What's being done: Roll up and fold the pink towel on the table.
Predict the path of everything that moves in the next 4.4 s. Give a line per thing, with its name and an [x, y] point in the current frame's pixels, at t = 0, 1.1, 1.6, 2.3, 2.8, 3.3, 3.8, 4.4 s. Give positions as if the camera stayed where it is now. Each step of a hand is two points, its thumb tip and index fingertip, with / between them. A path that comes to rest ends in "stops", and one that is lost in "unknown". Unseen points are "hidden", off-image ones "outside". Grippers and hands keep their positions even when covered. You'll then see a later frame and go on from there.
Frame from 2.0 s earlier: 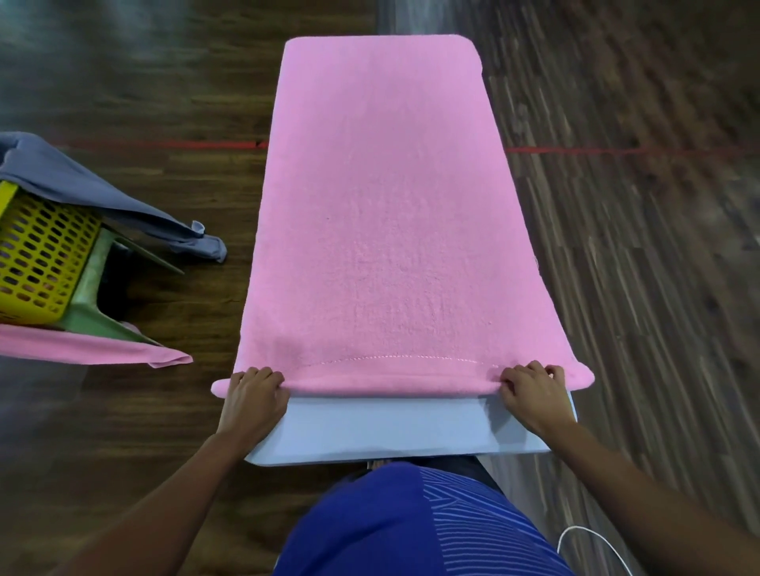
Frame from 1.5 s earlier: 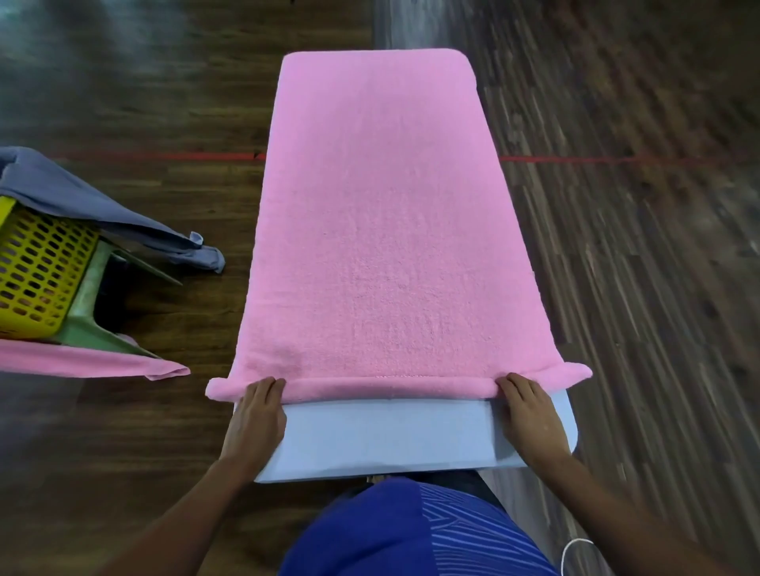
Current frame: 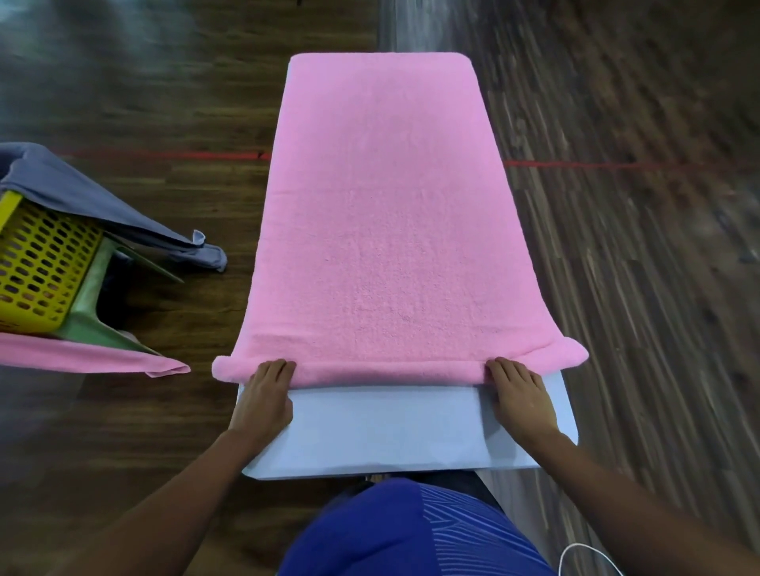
pink towel: [387, 230] [387, 231] [390, 237] [390, 242] [389, 249] [389, 247] [393, 241] [395, 259]
left hand: [281, 402]/[288, 374] [286, 383]/[286, 386] [284, 405]/[289, 380] [287, 399]/[292, 374] [285, 377]/[284, 363] [293, 378]/[292, 376] [280, 390]/[286, 360] [288, 378]/[291, 363]
right hand: [504, 403]/[494, 378] [491, 376]/[487, 373] [496, 407]/[489, 382] [497, 407]/[491, 378] [496, 381]/[495, 367] [485, 378]/[485, 371] [494, 388]/[488, 361] [497, 384]/[493, 369]

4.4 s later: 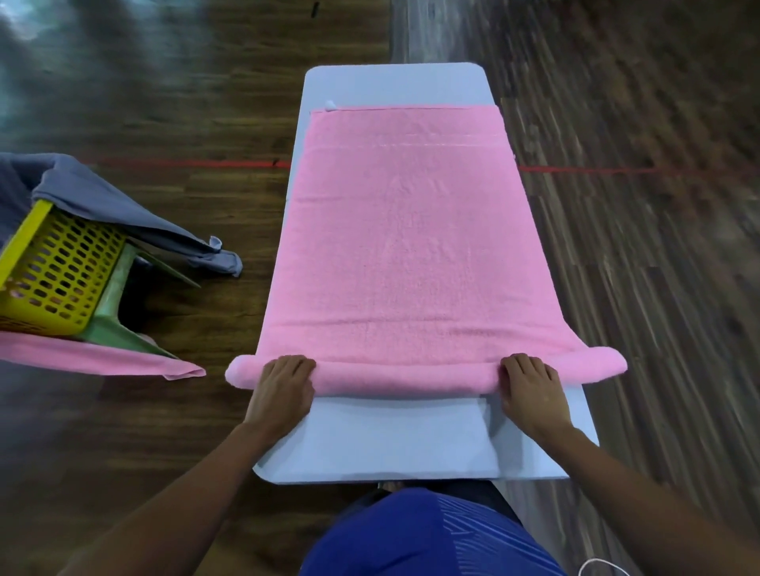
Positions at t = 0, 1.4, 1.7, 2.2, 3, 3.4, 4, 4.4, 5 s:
pink towel: [411, 266] [411, 278] [408, 281] [409, 281] [413, 297] [413, 319] [415, 313] [419, 321] [417, 328]
left hand: [304, 384]/[307, 369] [307, 376]/[308, 368] [317, 388]/[314, 377] [310, 406]/[314, 368] [312, 405]/[316, 375] [323, 385]/[318, 377] [321, 406]/[320, 383] [316, 374]/[314, 366] [326, 373]/[317, 370]
right hand: [514, 393]/[510, 378] [509, 385]/[503, 366] [498, 382]/[496, 369] [505, 405]/[494, 372] [503, 417]/[498, 379] [493, 389]/[493, 385] [501, 411]/[495, 380] [500, 387]/[501, 375] [485, 385]/[485, 373]

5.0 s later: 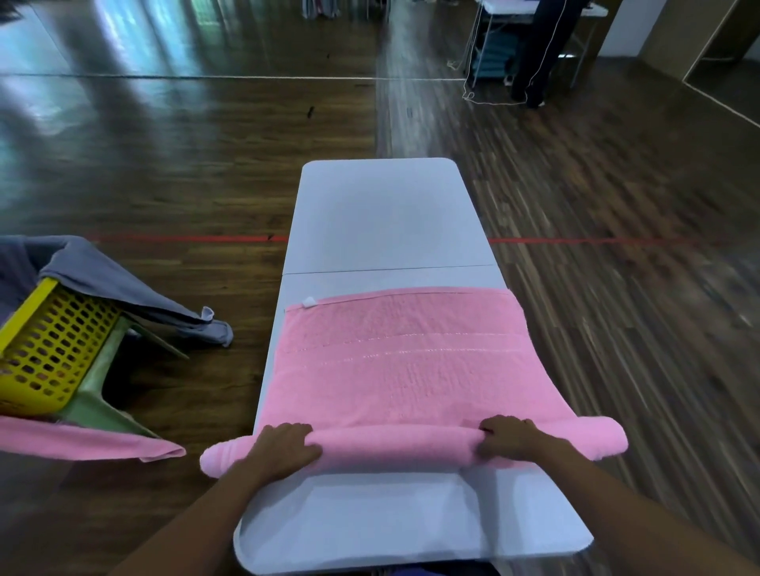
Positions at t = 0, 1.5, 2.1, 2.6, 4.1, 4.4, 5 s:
pink towel: [407, 394] [407, 396] [404, 416] [402, 407] [412, 395] [410, 409] [413, 422]
left hand: [319, 443]/[310, 441] [312, 424]/[307, 413] [315, 433]/[307, 421] [310, 433]/[304, 417] [400, 400]/[367, 408] [397, 441]/[382, 420] [338, 479]/[315, 446]
right hand: [477, 451]/[476, 438] [488, 402]/[477, 391] [480, 429]/[476, 414] [487, 430]/[476, 403] [422, 404]/[449, 412] [403, 398]/[458, 398] [401, 437]/[446, 387]

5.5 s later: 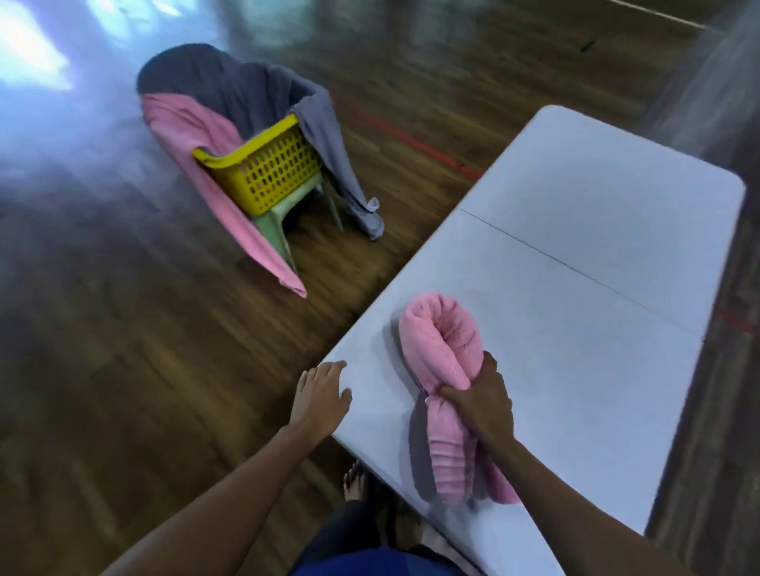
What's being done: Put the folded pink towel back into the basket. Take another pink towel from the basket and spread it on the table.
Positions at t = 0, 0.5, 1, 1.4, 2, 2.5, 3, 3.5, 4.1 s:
pink towel: [446, 380] [239, 281] [172, 158] [185, 82] [236, 102] [268, 154] [244, 128] stops
pink towel: [190, 148] [190, 148] [190, 148] [190, 148] [190, 148] [190, 148] [190, 148] [183, 130] [178, 122]
left hand: [348, 385]/[344, 358] [180, 305]/[182, 298] [125, 169]/[133, 164] [142, 86]/[151, 91] [189, 98]/[201, 88] [199, 112]/[209, 104] [186, 104]/[193, 104] [169, 135]/[170, 136] [163, 114]/[162, 112]
right hand: [433, 387]/[474, 357] [228, 286]/[271, 255] [162, 158]/[211, 147] [174, 78]/[220, 80] [230, 104]/[262, 109] [261, 164]/[287, 163] [224, 149]/[238, 158] [185, 144]/[192, 144] [196, 134]/[198, 133]

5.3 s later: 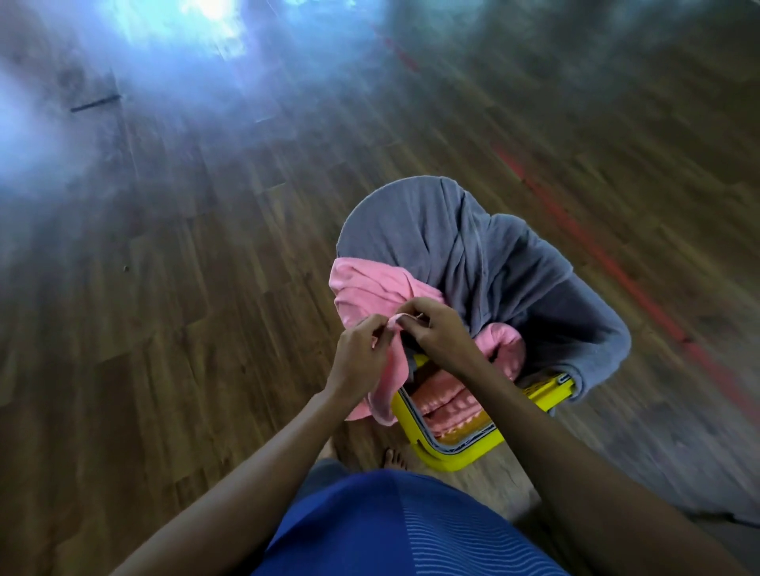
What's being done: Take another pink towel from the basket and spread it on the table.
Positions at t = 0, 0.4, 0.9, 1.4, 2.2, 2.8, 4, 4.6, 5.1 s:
pink towel: [378, 315] [386, 318] [397, 332] [394, 341] [410, 329] [402, 321] [384, 312] [379, 306] [375, 295]
left hand: [392, 324]/[394, 335] [373, 317]/[374, 336] [399, 313]/[406, 318] [347, 309]/[356, 320] [401, 310]/[400, 287] [405, 263]/[410, 274] [379, 244]/[372, 262] [401, 240]/[402, 238] [321, 229]/[336, 222]
right hand: [401, 318]/[398, 318] [426, 343]/[426, 350] [406, 305]/[411, 308] [436, 329]/[447, 334] [457, 297]/[462, 299] [462, 269]/[454, 266] [398, 243]/[397, 258] [399, 229]/[392, 242] [440, 245]/[443, 263]

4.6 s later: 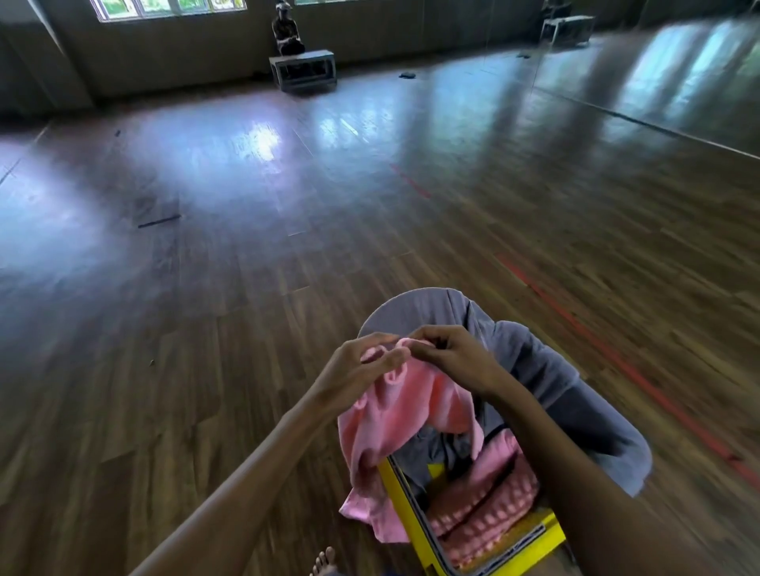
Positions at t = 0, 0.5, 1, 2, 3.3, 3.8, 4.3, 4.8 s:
pink towel: [389, 410] [387, 399] [392, 400] [389, 396] outside outside outside hidden
left hand: [409, 352]/[410, 348] [342, 339]/[355, 334] [401, 347]/[405, 339] [401, 342]/[401, 349] outside outside unknown
right hand: [407, 341]/[401, 352] [443, 355]/[446, 371] [411, 336]/[405, 346] [418, 336]/[410, 342] outside unknown

